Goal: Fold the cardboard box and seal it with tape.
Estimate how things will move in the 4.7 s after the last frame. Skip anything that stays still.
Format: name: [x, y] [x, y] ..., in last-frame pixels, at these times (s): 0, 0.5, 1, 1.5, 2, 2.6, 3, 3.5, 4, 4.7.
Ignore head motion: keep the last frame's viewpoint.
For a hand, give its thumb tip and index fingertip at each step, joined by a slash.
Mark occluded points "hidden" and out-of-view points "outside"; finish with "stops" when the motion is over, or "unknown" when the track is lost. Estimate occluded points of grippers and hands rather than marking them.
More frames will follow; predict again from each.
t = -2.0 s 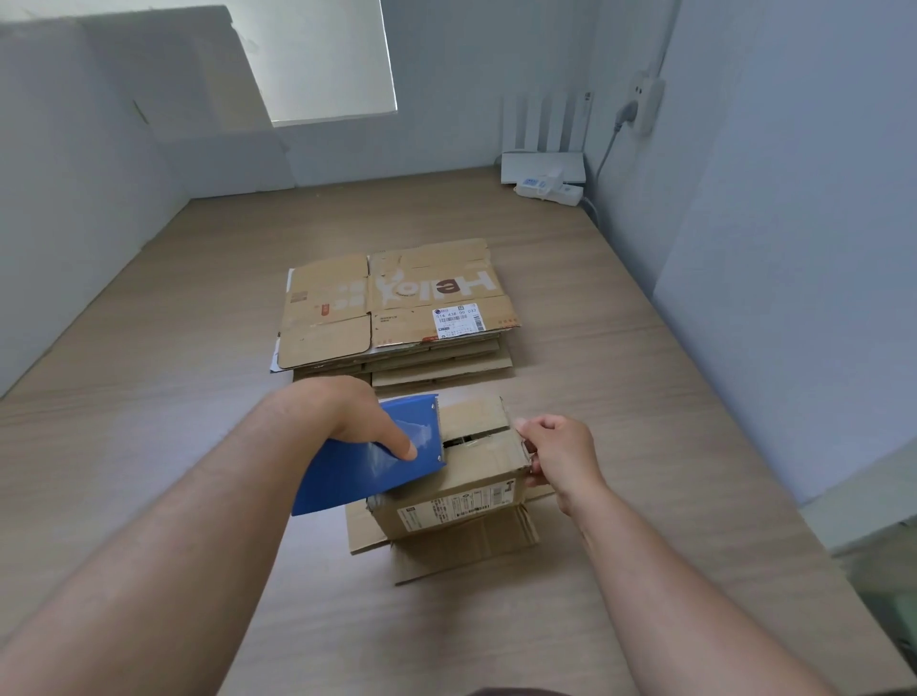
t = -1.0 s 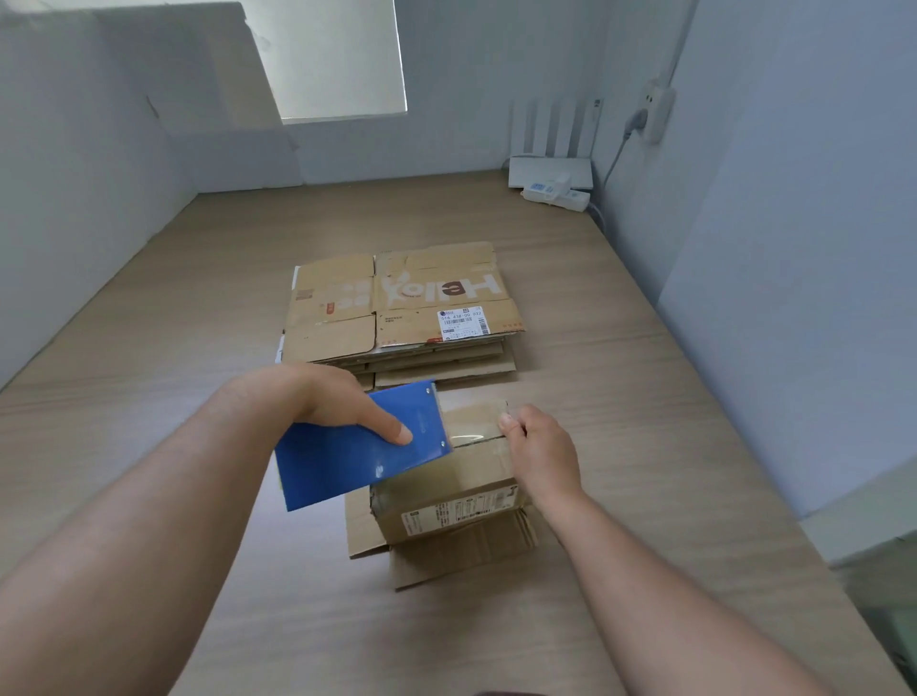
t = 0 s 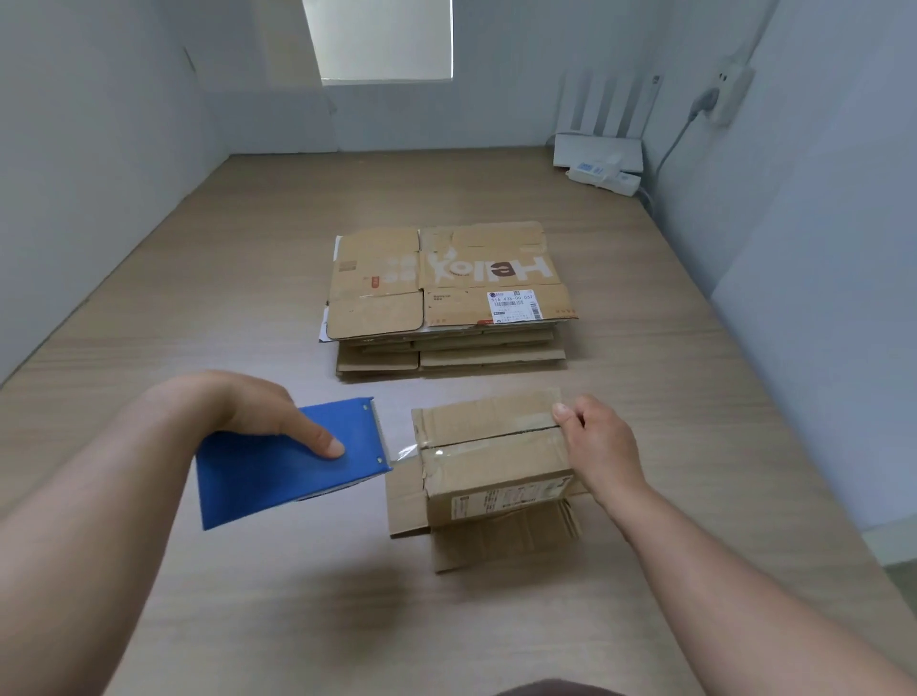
small cardboard box: [490, 465] [482, 470] [489, 481] [524, 484] [532, 472] [550, 498] [551, 519] [602, 465] [588, 467] [506, 439]
blue tape dispenser: [291, 464] [335, 496] [302, 485] [300, 494] stops
left hand: [342, 458]/[289, 458] [357, 474]/[325, 477] [316, 480]/[286, 501] [438, 437]/[426, 436] [461, 423]/[422, 454] [453, 490]/[408, 433] [517, 545]/[440, 451] [526, 483]/[461, 411] [508, 490]/[469, 407] [519, 494]/[488, 399]
right hand: [563, 405]/[569, 430] [565, 408]/[580, 436] [564, 406]/[577, 435] [563, 403]/[567, 427] [499, 419]/[567, 409] [545, 392]/[570, 419] [489, 404]/[550, 369] [506, 478]/[545, 396] [527, 481]/[552, 399] [507, 447]/[537, 419]

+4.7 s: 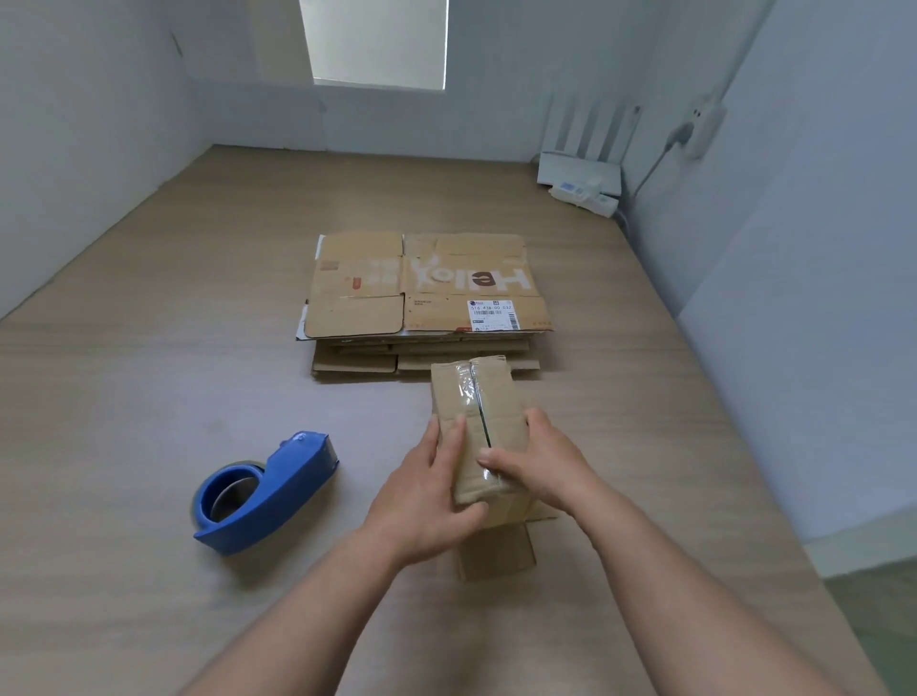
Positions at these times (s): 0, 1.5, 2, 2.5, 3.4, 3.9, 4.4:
blue tape dispenser: [265, 494] [268, 475] [388, 456] [448, 466] [425, 490] [275, 504] [303, 509]
left hand: [488, 499]/[463, 405] [298, 492]/[265, 495] [391, 493]/[389, 456] [439, 507]/[447, 461] [437, 524]/[428, 474] [302, 505]/[292, 492] [351, 493]/[317, 495]
right hand: [479, 452]/[509, 426] [473, 479]/[492, 425] [503, 439]/[525, 388] [527, 452]/[501, 448] [504, 422]/[505, 434] [546, 453]/[546, 468] [544, 462]/[541, 473]

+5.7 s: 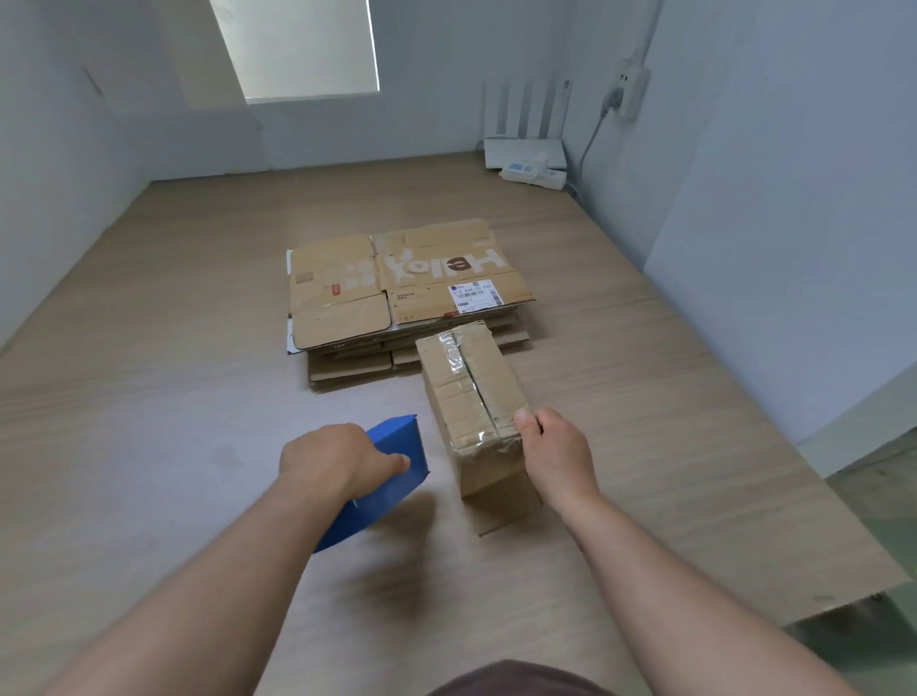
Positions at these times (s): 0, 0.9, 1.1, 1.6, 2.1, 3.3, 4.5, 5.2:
blue tape dispenser: [370, 481] [372, 524] [395, 492] [333, 382] [378, 433] [307, 517] stops
left hand: [403, 449]/[361, 457] [397, 483]/[355, 500] [403, 455]/[375, 465] [366, 381]/[312, 385] [411, 471]/[363, 450] [412, 469]/[420, 440] [438, 472]/[441, 475] [451, 426]/[446, 415]
right hand: [524, 408]/[535, 443] [519, 410]/[532, 440] [517, 411]/[532, 441] [513, 412]/[522, 438] [512, 408]/[524, 435] [509, 407]/[521, 430] [508, 409]/[519, 425] [507, 405]/[528, 431]

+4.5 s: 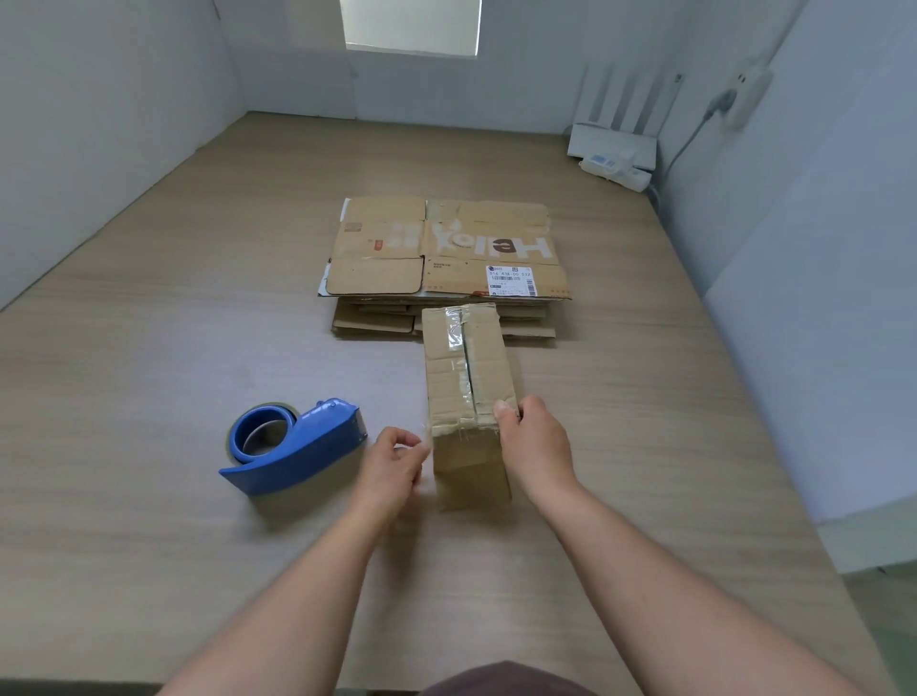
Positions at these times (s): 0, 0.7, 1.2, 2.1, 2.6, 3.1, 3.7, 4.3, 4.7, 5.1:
small cardboard box: [468, 395] [479, 392] [483, 398] [482, 389] [484, 381] [489, 378] [501, 383] [531, 414] [518, 408] [504, 405]
left hand: [421, 441]/[423, 444] [441, 400]/[443, 388] [461, 417]/[436, 387] [421, 427]/[449, 398] [441, 417]/[433, 425] [445, 415]/[441, 414] [442, 444]/[454, 439] [490, 400]/[459, 345] [514, 405]/[460, 385] [472, 397]/[470, 370]
right hand: [503, 399]/[511, 418] [503, 394]/[516, 425] [494, 416]/[514, 410] [525, 434]/[536, 449] [509, 412]/[538, 429] [504, 411]/[529, 419] [453, 415]/[534, 356] [596, 405]/[547, 347] [528, 382]/[520, 395] [509, 388]/[524, 357]

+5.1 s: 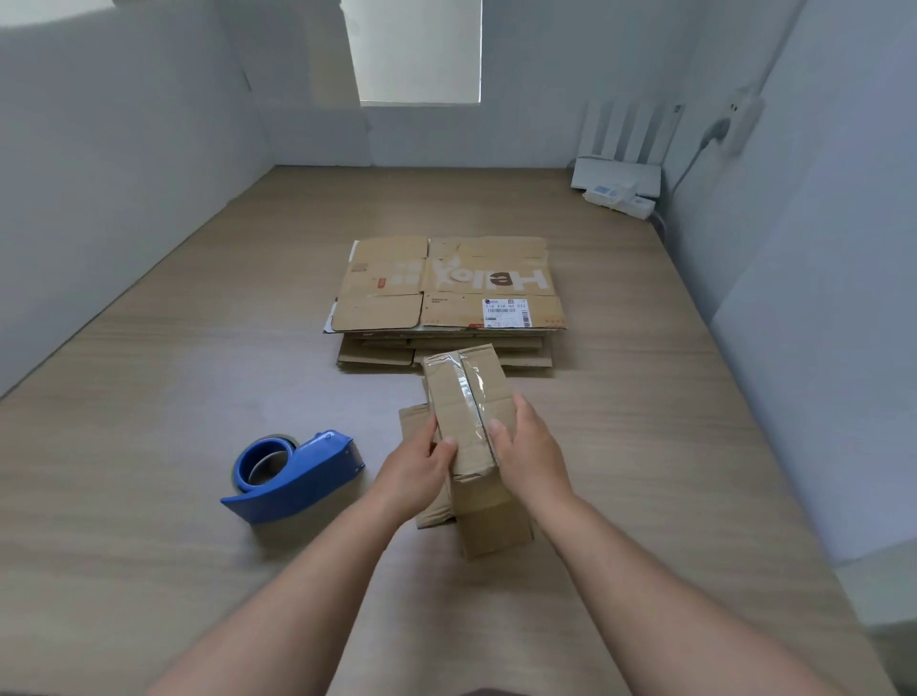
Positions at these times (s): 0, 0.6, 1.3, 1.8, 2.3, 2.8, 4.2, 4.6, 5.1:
blue tape dispenser: [292, 476] [292, 476] [314, 457] [369, 407] [373, 436] [325, 459] [360, 462] [360, 458] [325, 459]
left hand: [454, 428]/[456, 402] [398, 412]/[386, 383] [331, 461]/[302, 454] [376, 434]/[377, 389] [384, 452]/[392, 424] [338, 462]/[347, 452] [409, 446]/[361, 438] [371, 448]/[346, 446] [417, 436]/[416, 428]
right hand: [493, 419]/[511, 388] [477, 414]/[528, 392] [512, 385]/[529, 370] [432, 381]/[421, 353] [475, 383]/[477, 402] [568, 426]/[561, 449] [517, 434]/[530, 465] stops

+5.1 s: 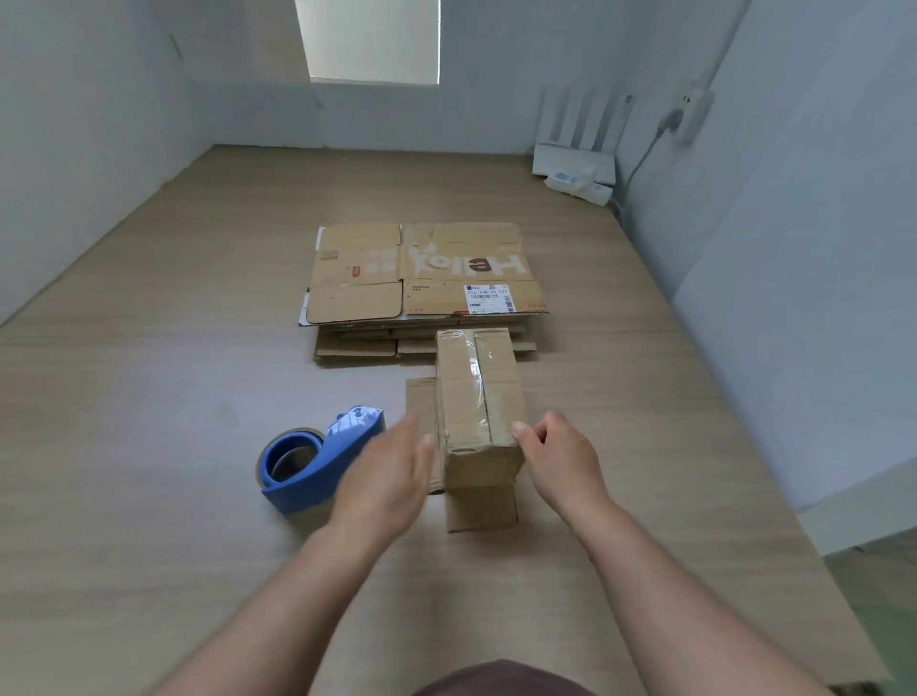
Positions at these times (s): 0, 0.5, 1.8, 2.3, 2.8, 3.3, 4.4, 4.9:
small cardboard box: [479, 419] [483, 416] [488, 411] [486, 407] [490, 409] [487, 415] [519, 391] [490, 441]
left hand: [428, 427]/[421, 419] [441, 415]/[453, 440] [442, 445]/[442, 457] [444, 430]/[435, 448] [474, 454]/[450, 400] [446, 456]/[454, 430] [464, 297]/[483, 324] [422, 355]/[440, 406]
right hand: [519, 419]/[534, 444] [504, 414]/[526, 442] [526, 449]/[536, 460] [510, 438]/[527, 454] [503, 399]/[523, 413] [498, 402]/[519, 405] [522, 371]/[528, 329] [532, 385]/[515, 431]

